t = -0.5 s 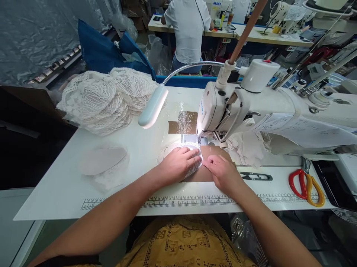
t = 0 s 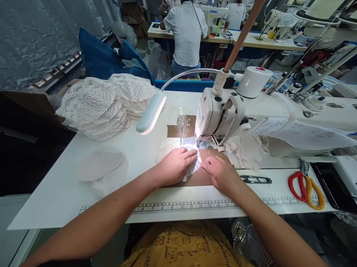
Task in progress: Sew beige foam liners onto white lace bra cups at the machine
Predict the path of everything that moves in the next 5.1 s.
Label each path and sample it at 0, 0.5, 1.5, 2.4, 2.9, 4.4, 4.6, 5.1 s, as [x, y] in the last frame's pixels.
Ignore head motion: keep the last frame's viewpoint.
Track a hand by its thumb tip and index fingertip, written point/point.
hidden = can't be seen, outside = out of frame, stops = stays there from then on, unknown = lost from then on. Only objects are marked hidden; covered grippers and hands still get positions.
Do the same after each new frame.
white lace bra cup with foam liner: [182, 160] [180, 146] [180, 159] [182, 158] [182, 157] [181, 145] stops
left hand: [189, 164]/[198, 157] [189, 152]/[197, 151] [190, 154]/[191, 153] [193, 157]/[196, 155] [193, 160]/[197, 151] [191, 160]/[196, 155] [190, 159]/[197, 157] [194, 159]/[198, 152]
right hand: [210, 167]/[202, 167] [208, 159]/[197, 154] [206, 159]/[196, 155] [208, 159]/[197, 154] [206, 158]/[197, 152] [207, 158]/[196, 151] [206, 159]/[196, 154] [205, 157]/[198, 149]

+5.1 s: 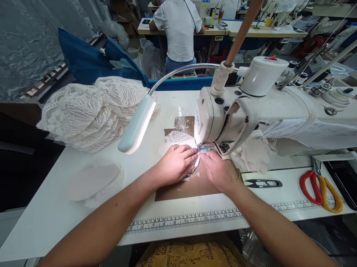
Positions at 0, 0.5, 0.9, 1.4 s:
left hand: [196, 166]/[199, 157] [195, 163]/[197, 153] [196, 168]/[200, 167] [194, 166]/[199, 164]
right hand: [208, 162]/[199, 153] [211, 163]/[200, 155] [209, 162]/[199, 157] [210, 167]/[199, 164]

